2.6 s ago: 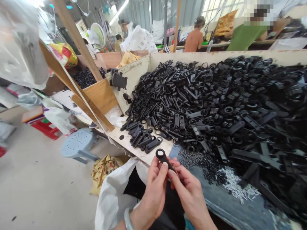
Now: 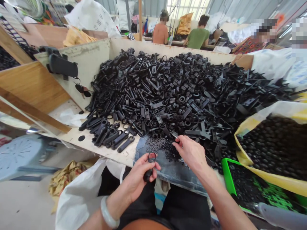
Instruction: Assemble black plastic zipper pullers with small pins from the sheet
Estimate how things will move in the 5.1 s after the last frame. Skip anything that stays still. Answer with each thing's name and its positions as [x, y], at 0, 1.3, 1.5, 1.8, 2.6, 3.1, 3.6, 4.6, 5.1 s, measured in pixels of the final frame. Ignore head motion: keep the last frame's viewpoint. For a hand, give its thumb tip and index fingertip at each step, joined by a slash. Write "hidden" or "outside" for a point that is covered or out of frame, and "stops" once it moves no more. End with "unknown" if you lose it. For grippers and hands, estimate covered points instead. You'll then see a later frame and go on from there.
black plastic ring-ended puller: [149, 168] [157, 172] [157, 174] [160, 176] [159, 179] [160, 181] [156, 170] [152, 173] [151, 174]
left hand: [157, 163]/[156, 157] [164, 168]/[164, 169] [166, 171]/[166, 172] [166, 180]/[168, 171] [159, 184]/[165, 180] [164, 182]/[167, 189] [158, 171]/[164, 165] [157, 178]/[156, 174] [157, 179]/[156, 171]
right hand: [176, 142]/[177, 143] [167, 175]/[165, 174] [167, 177]/[165, 175] [168, 177]/[165, 166] [169, 182]/[160, 171] [168, 188]/[159, 177] [162, 170]/[155, 164] [156, 170]/[150, 162] [156, 172]/[150, 164]

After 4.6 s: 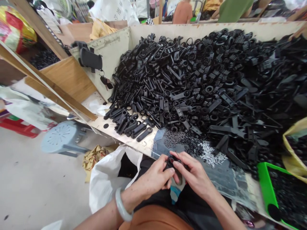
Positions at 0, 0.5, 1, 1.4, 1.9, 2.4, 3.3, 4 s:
black plastic ring-ended puller: [170, 164] [169, 164] [165, 149] [157, 147] [166, 151] [171, 150] [165, 149] [160, 148]
thin metal pin tool: hidden hidden [196, 154] [167, 145] [188, 149] [188, 150] hidden [175, 149]
left hand: [177, 170]/[175, 165] [177, 170]/[174, 162] [161, 150]/[167, 149] [158, 148]/[163, 149] [168, 151]/[164, 157] [166, 150]/[169, 153] [167, 148]/[167, 153] [168, 148]/[165, 153]
right hand: [175, 162]/[168, 153] [175, 164]/[168, 155] [191, 155]/[187, 155] [171, 147]/[168, 150] [188, 149]/[184, 151] [193, 152]/[188, 153] [174, 147]/[173, 154] [177, 150]/[174, 151]

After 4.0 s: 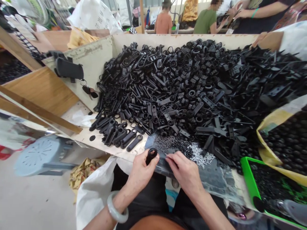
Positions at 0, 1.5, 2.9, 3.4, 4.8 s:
black plastic ring-ended puller: [150, 157] [160, 171] [161, 174] [165, 177] [164, 178]
thin metal pin tool: [166, 155] [181, 156] hidden hidden hidden
left hand: [158, 156]/[156, 161] [172, 165]/[167, 167] [174, 168]/[169, 173] [176, 172]/[174, 178] [170, 191]/[170, 176]
right hand: [168, 157]/[165, 158] [173, 160]/[171, 161] [175, 168]/[173, 168] [178, 170]/[177, 168] [173, 175]/[170, 177]

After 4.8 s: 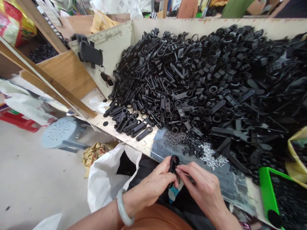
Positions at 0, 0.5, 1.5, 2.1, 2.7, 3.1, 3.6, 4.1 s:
black plastic ring-ended puller: [173, 170] [173, 171] [173, 167] [173, 168] [172, 158] [170, 152] [164, 148] [150, 156]
thin metal pin tool: hidden [180, 179] [181, 171] [180, 173] [185, 165] [186, 161] [175, 158] [165, 147]
left hand: [177, 183]/[179, 170] [178, 183]/[177, 171] [182, 173]/[182, 166] [184, 174]/[183, 170] [173, 162]/[176, 151] [170, 156]/[173, 145] [161, 150]/[166, 145] [157, 154]/[157, 158]
right hand: [182, 169]/[179, 170] [182, 172]/[178, 170] [191, 176]/[180, 169] [189, 174]/[179, 173] [192, 169]/[184, 164] [193, 167]/[185, 160] [180, 160]/[175, 158] [168, 150]/[168, 153]

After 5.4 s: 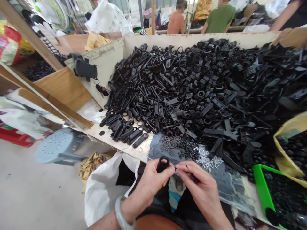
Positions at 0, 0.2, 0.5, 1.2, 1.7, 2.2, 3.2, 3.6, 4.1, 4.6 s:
black plastic ring-ended puller: [162, 166] [161, 167] [163, 168] [165, 175] [172, 183] [173, 179] [171, 173] [170, 168] stops
thin metal pin tool: [188, 169] [188, 171] [190, 170] [190, 169] [192, 171] hidden hidden hidden [175, 172] [174, 173]
left hand: [176, 166]/[173, 170] [176, 167]/[173, 171] [178, 170]/[174, 173] [181, 171]/[173, 173] [177, 181]/[180, 185] [177, 193]/[175, 180] [177, 176]/[176, 177] [175, 169]/[175, 169] [174, 169]/[175, 169] [175, 170]/[174, 173]
right hand: [178, 170]/[176, 171] [179, 171]/[176, 173] [178, 173]/[176, 174] [180, 175]/[179, 172] [185, 175]/[184, 175] [181, 179]/[178, 176] [182, 181]/[175, 176] [192, 180]/[181, 166] [190, 181]/[176, 172] [191, 185]/[176, 174]

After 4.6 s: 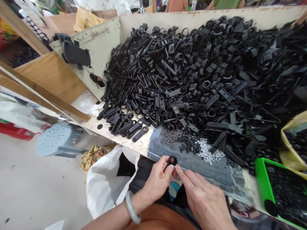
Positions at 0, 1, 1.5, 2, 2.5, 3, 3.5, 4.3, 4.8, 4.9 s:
black plastic ring-ended puller: [170, 164] [155, 156] [167, 151] [174, 155] [173, 157] [168, 157] [172, 164] [180, 158] [174, 156] [173, 158]
thin metal pin tool: [175, 167] [193, 134] [201, 120] [194, 169] [194, 168] [189, 158] hidden hidden hidden hidden
black plastic lever piece: hidden hidden hidden [180, 170] [177, 169] [171, 169] [171, 168] hidden hidden hidden
left hand: [176, 164]/[175, 167] [161, 151]/[159, 150] [173, 147]/[170, 143] [175, 155]/[177, 145] [178, 156]/[176, 150] [174, 156]/[174, 154] [174, 165]/[176, 151] [180, 161]/[180, 154] [177, 161]/[175, 166] [172, 162]/[170, 167]
right hand: [192, 179]/[177, 168] [206, 154]/[200, 145] [204, 123]/[200, 123] [182, 166]/[177, 156] [179, 162]/[177, 157] [174, 160]/[175, 159] [175, 164]/[173, 158] [184, 157]/[184, 155] [174, 154]/[174, 153] [171, 157]/[171, 156]

